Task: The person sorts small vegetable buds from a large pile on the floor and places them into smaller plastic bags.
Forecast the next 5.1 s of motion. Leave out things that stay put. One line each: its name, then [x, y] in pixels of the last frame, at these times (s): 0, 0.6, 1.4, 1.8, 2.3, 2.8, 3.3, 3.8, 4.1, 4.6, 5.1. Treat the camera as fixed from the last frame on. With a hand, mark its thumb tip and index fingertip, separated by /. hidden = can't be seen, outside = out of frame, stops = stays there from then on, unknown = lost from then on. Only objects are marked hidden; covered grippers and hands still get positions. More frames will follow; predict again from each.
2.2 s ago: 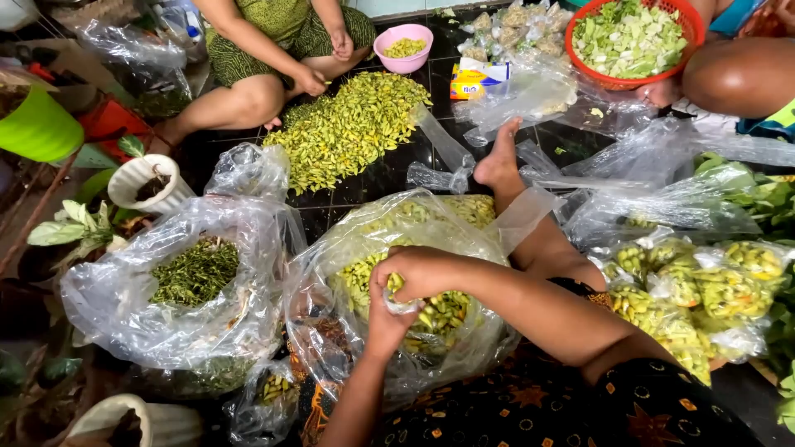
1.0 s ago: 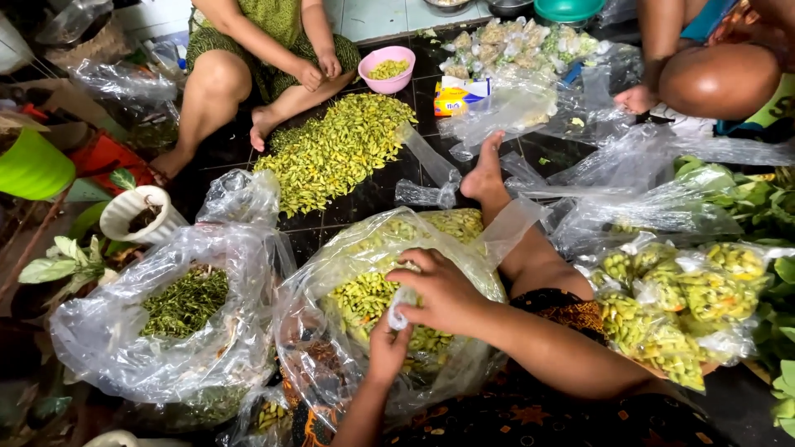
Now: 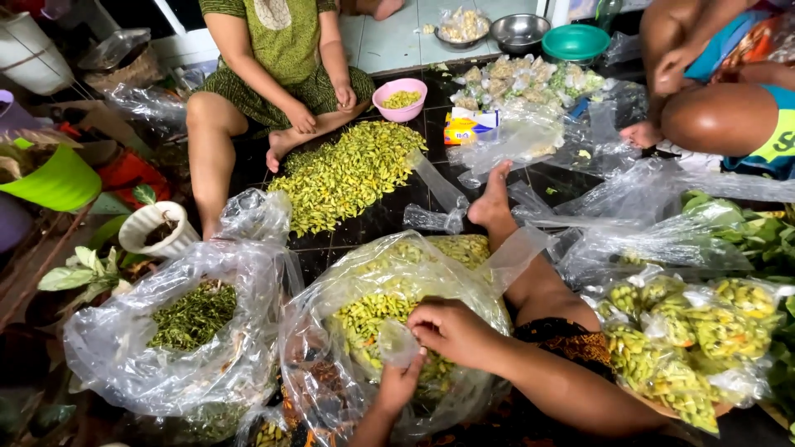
small knotted plastic bag of green chilies: [397, 344] [410, 338] [410, 348] [417, 376] [411, 341] [420, 340] [422, 352] [422, 362] [450, 382] [504, 381] [735, 276]
left hand: [420, 354]/[427, 353] [418, 356]/[421, 340] [386, 332]/[386, 322] [402, 341]/[405, 338] [402, 348]/[406, 337] [422, 358]/[428, 349] [424, 359]/[433, 354] [421, 360]/[427, 339] [451, 379]/[457, 370] [498, 395]/[498, 356] [444, 395]/[437, 362]
right hand: [419, 332]/[413, 330] [453, 304]/[449, 290] [441, 351]/[440, 361] [439, 331]/[429, 331] [415, 350]/[421, 349] [426, 345]/[432, 340] [433, 356]/[432, 351] [430, 364]/[428, 365] [448, 362]/[448, 358] [527, 370]/[529, 365] [721, 274]/[727, 250]

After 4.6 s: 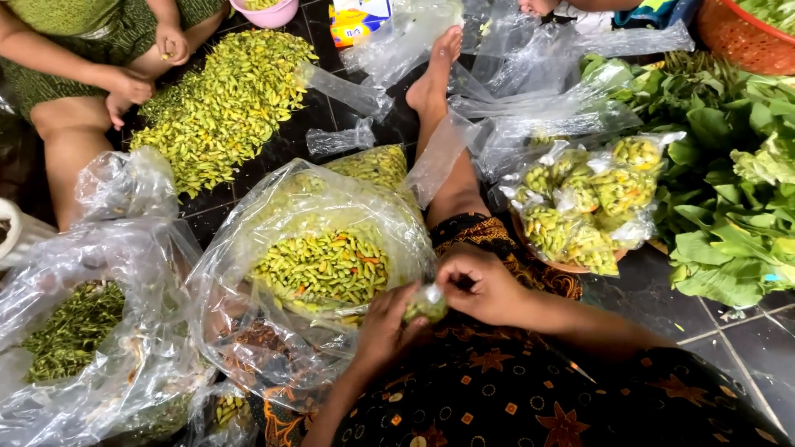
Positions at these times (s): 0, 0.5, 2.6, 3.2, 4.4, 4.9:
small knotted plastic bag of green chilies: [426, 304] [621, 148] hidden hidden hidden hidden
small clear plastic bag: hidden hidden hidden hidden [514, 155] [502, 106]
long clear plastic sleeve: [439, 158] [439, 158] [453, 148] [417, 147] [409, 134] [409, 134]
left hand: [424, 316]/[418, 280] [373, 332]/[359, 302] [324, 390]/[327, 375] [374, 376]/[372, 341] [375, 360]/[386, 337] [371, 366]/[366, 325]
right hand: [445, 289]/[444, 286] [609, 149]/[613, 123] [466, 148]/[467, 143] [434, 170]/[431, 159] [501, 157]/[504, 150] [527, 90]/[519, 72]

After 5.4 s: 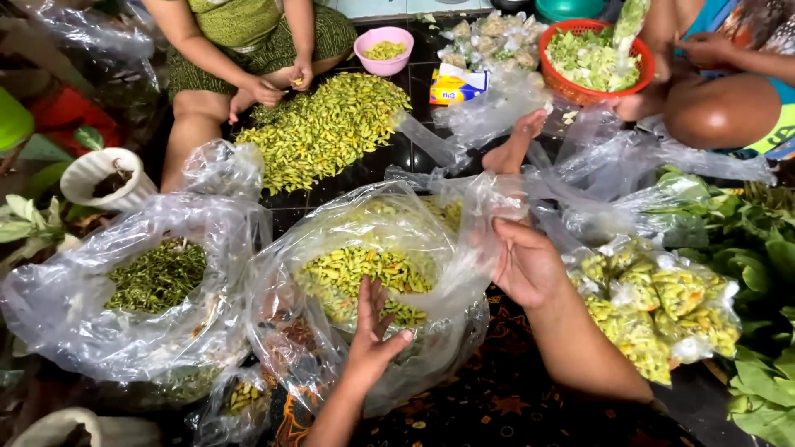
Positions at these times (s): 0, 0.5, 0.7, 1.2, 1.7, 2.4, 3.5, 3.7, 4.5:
small clear plastic bag: [482, 236] [364, 297] [329, 301] [384, 307] [369, 297] [363, 303] [372, 316] [356, 307] [341, 331]
left hand: [413, 336]/[367, 277] [326, 355]/[328, 344] [322, 362]/[317, 366] [384, 361]/[386, 354] [378, 345]/[385, 342] [372, 337]/[376, 329] [369, 333]/[372, 327] [378, 340]/[378, 331] [358, 332]/[337, 309]
right hand: [500, 228]/[482, 208] [456, 254]/[452, 233] [406, 324]/[407, 312] [398, 345]/[406, 338] [400, 340]/[395, 335] [394, 332]/[392, 331] [389, 341]/[375, 340] [399, 337]/[392, 329] [380, 295]/[372, 273]

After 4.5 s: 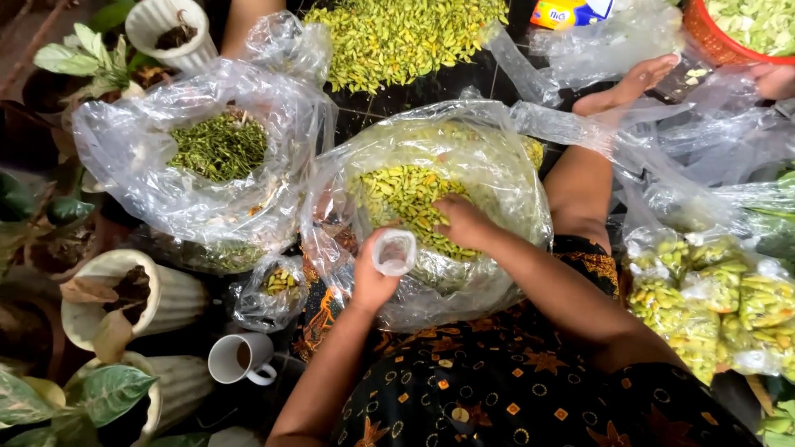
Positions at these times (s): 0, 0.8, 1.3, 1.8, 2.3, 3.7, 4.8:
small clear plastic bag: [394, 253] [424, 224] [400, 220] [415, 220] [426, 229] [443, 212] [396, 217]
left hand: [409, 258]/[395, 230] [438, 239]/[427, 202] [424, 235]/[409, 208] [429, 233]/[417, 205] [444, 240]/[421, 199] [465, 240]/[433, 173] [418, 235]/[382, 192]
right hand: [437, 228]/[434, 204] [469, 261]/[449, 239] [467, 259]/[455, 248] [431, 200]/[428, 186] [430, 219]/[416, 220] [432, 280]/[422, 254] [412, 211]/[411, 195]

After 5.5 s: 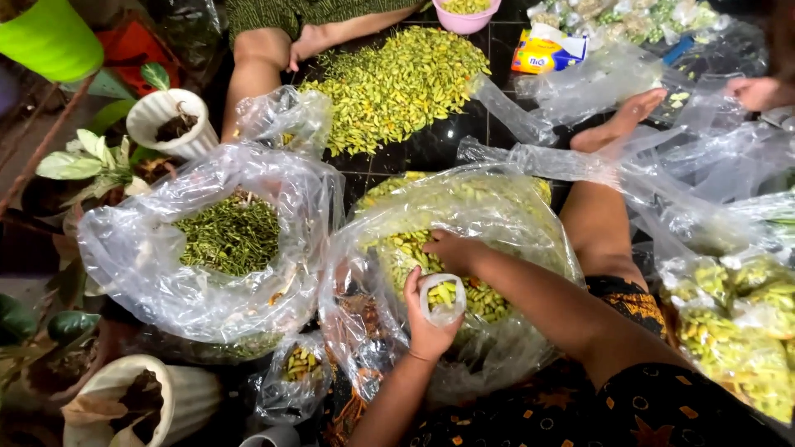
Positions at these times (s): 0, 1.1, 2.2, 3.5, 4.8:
small clear plastic bag: [441, 298] [455, 305] [457, 300] [443, 302] [459, 276]
left hand: [467, 309]/[417, 268] [471, 316]/[426, 265] [471, 307]/[429, 263] [473, 310]/[448, 269] [474, 289]/[441, 244]
right hand: [439, 275]/[420, 251] [475, 308]/[455, 298] [475, 286]/[467, 272] [493, 324]/[477, 304] [479, 255]/[468, 246]

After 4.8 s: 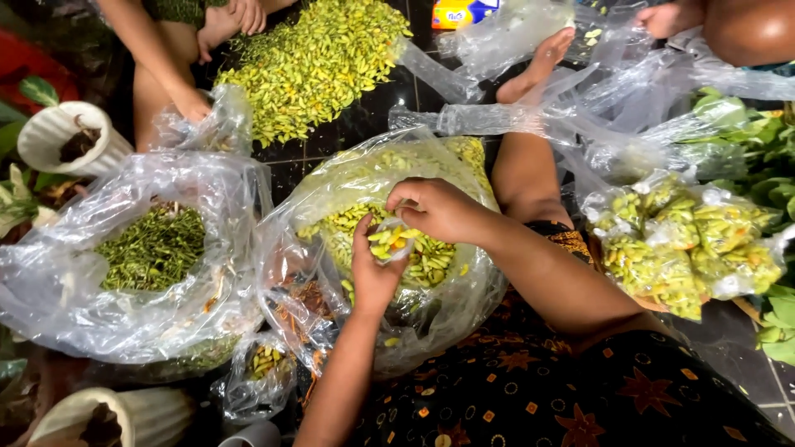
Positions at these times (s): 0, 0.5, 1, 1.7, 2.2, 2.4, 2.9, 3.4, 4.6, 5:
small clear plastic bag: [390, 242] [402, 240] [387, 246] [366, 285] [398, 287] [413, 292] [394, 326] [395, 271] [394, 285] [397, 299]
left hand: [409, 252]/[370, 214] [405, 251]/[358, 217] [373, 251]/[373, 231] [397, 285]/[375, 256] [406, 293]/[402, 292] [409, 302]/[405, 291] [377, 295]/[379, 290] [376, 285]/[377, 276] [397, 304]/[403, 295] [394, 307]/[395, 282]
right hand: [403, 218]/[392, 211] [400, 229]/[396, 211] [404, 233]/[392, 215] [390, 272]/[376, 267] [414, 288]/[395, 278] [442, 280]/[444, 278] [414, 281]/[404, 285] [407, 283]/[409, 275] [416, 293]/[414, 290] [412, 307]/[406, 315]

